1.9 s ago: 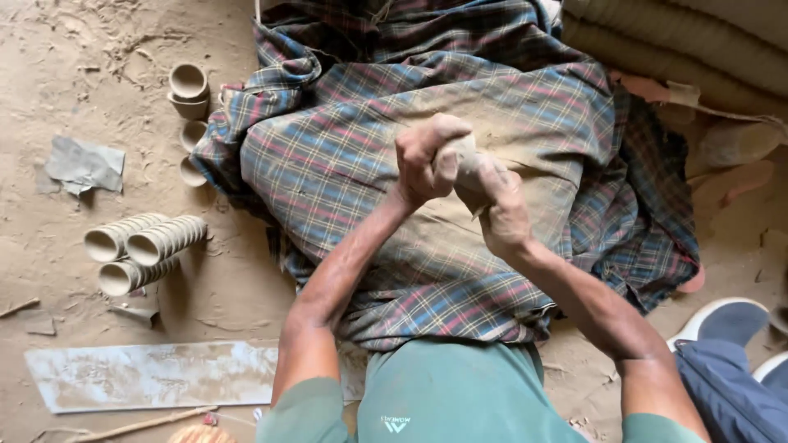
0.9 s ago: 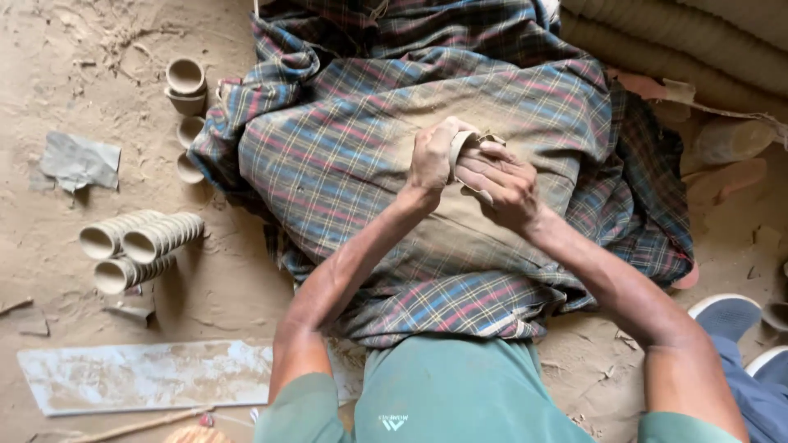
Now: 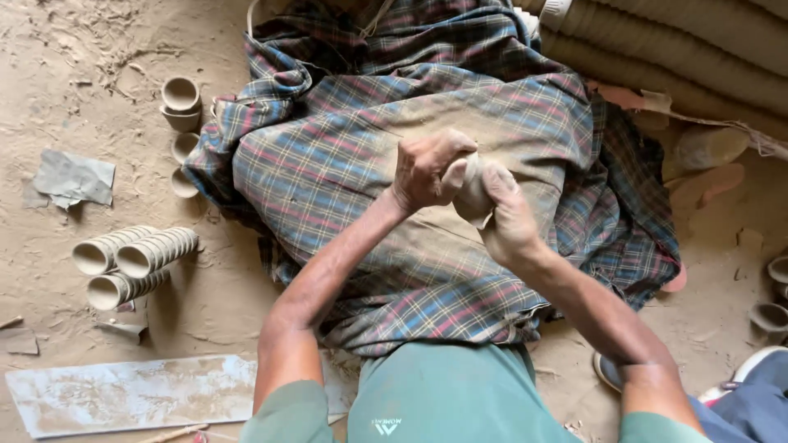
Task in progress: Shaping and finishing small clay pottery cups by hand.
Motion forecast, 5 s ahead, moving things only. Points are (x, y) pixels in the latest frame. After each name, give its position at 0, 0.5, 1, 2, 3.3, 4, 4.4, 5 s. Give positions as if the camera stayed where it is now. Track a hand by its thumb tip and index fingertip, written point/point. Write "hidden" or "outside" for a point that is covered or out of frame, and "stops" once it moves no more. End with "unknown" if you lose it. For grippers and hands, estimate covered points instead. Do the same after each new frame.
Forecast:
small clay cup: (465, 172) (473, 183) (479, 194) (477, 175) (480, 163) (467, 159) (478, 175) (462, 168)
worn piece of sandpaper: (480, 193) (486, 199) (487, 211) (489, 194) (493, 196) (473, 191) (491, 199) (474, 194)
left hand: (472, 169)/(471, 156) (467, 171)/(473, 157) (479, 179)/(483, 166) (470, 141)/(483, 158) (461, 142)/(475, 144) (468, 144)/(472, 160) (479, 154)/(484, 156) (458, 142)/(478, 159)
right hand: (481, 198)/(462, 198) (493, 181)/(478, 190) (488, 202)/(478, 212) (468, 196)/(470, 193) (485, 193)/(485, 195) (456, 200)/(455, 192) (473, 199)/(475, 192) (458, 198)/(461, 180)

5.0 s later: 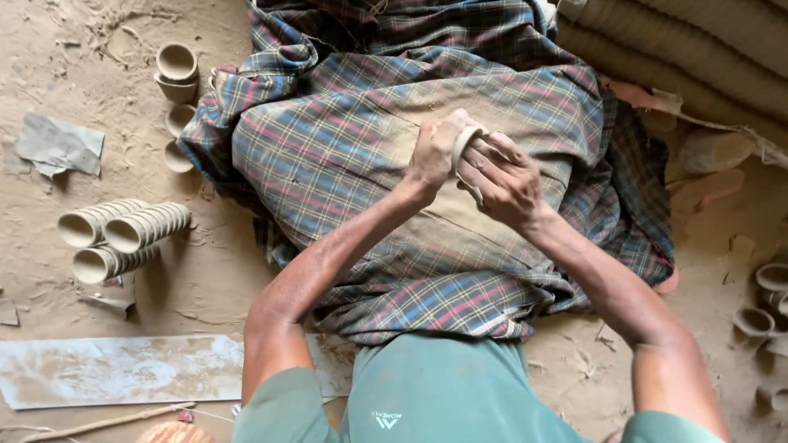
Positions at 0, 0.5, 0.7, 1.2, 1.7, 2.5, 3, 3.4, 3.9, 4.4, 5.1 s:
small clay cup: (464, 146) (469, 153) (483, 152) (474, 142) (491, 163) (480, 166) (437, 123) (450, 134) (462, 117) (476, 166) (471, 136)
worn piece of sandpaper: (475, 175) (482, 179) (484, 191) (489, 166) (482, 174) (495, 186) (539, 159) (470, 156) (494, 150) (490, 185) (481, 159)
left hand: (462, 119)/(481, 138) (470, 118)/(490, 138) (477, 113)/(489, 130) (479, 104)/(495, 127) (491, 140)/(494, 126) (489, 126)/(487, 127) (430, 88)/(455, 103) (447, 101)/(468, 119) (469, 110)/(474, 104) (484, 164)/(484, 142) (480, 123)/(471, 114)
right hand: (459, 178)/(463, 160) (462, 191)/(463, 171) (462, 189)/(462, 172) (490, 165)/(472, 152) (466, 191)/(468, 199) (500, 164)/(464, 159) (534, 167)/(525, 142) (459, 166)/(450, 143) (468, 149)/(465, 136) (505, 157)/(489, 190) (502, 149)/(494, 137)

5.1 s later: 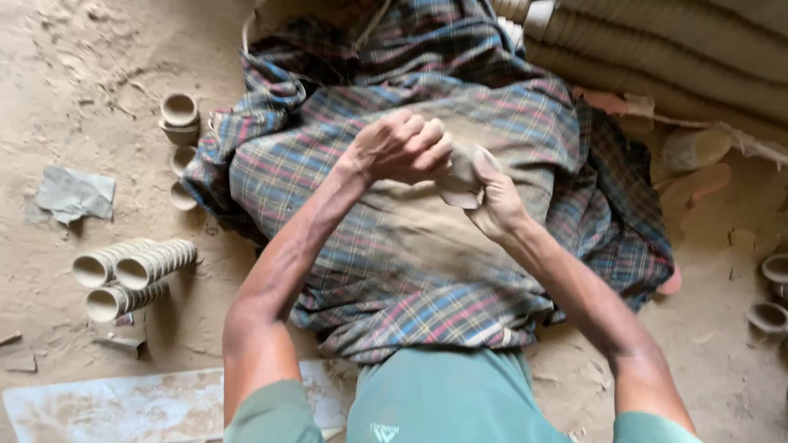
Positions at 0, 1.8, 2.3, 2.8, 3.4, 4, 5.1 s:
small clay cup: (448, 158) hidden (443, 128) (445, 152) (467, 200) (469, 172) (467, 188)
worn piece of sandpaper: (463, 178) hidden hidden (449, 190) (470, 233) (475, 212) (476, 218)

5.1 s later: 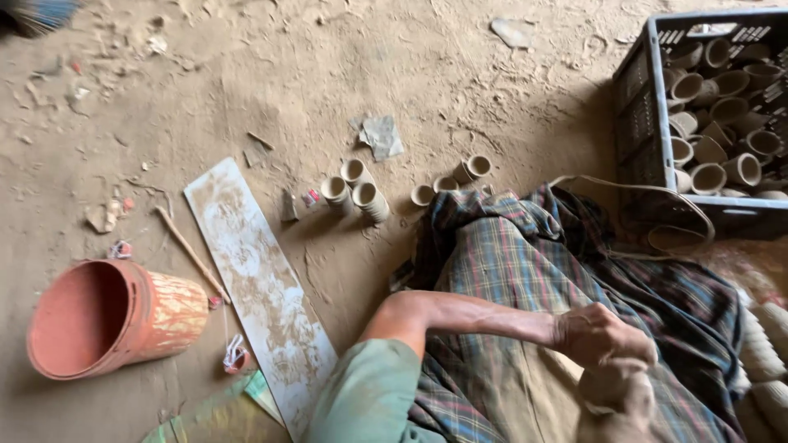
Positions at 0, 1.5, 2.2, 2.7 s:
small clay cup: (625, 361) (363, 266) (349, 239) (349, 239)
worn piece of sandpaper: (612, 385) (612, 361) (625, 382) (631, 393)
left hand: (638, 381)/(652, 375) (366, 266)/(361, 269) (408, 237)/(406, 225) (396, 199)/(407, 206)
right hand: (602, 425)/(605, 399) (641, 354)/(628, 342) (653, 375)/(636, 360) (665, 386)/(644, 370)

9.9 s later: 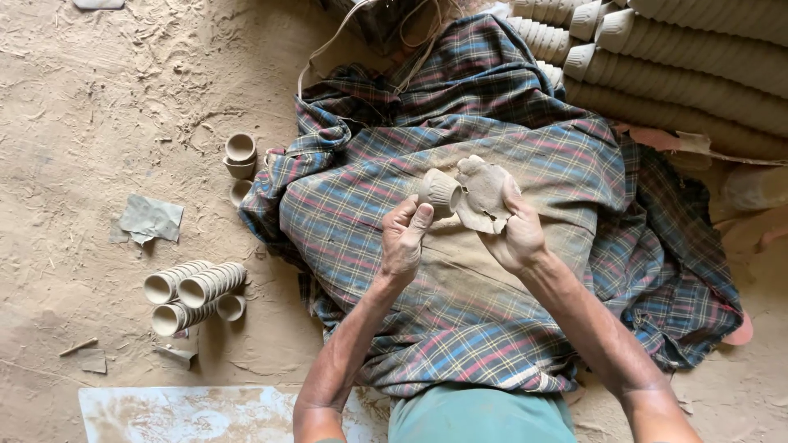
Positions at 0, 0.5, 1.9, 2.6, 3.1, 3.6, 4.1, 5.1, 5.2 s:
small clay cup: (438, 193) (466, 202) (478, 195) (461, 202) (481, 196) (466, 200) (470, 202) (457, 188) (456, 190)
worn piece of sandpaper: (483, 196) (486, 193) (492, 183) (492, 197) (490, 184) (495, 177) (487, 185) (492, 184) (491, 192)
left hand: (429, 206)/(444, 200) (461, 219)/(464, 211) (472, 216)/(476, 212) (456, 221)/(466, 215) (477, 213)/(480, 209) (454, 210)/(466, 217) (465, 216)/(470, 210) (440, 189)/(459, 192) (441, 190)/(459, 190)

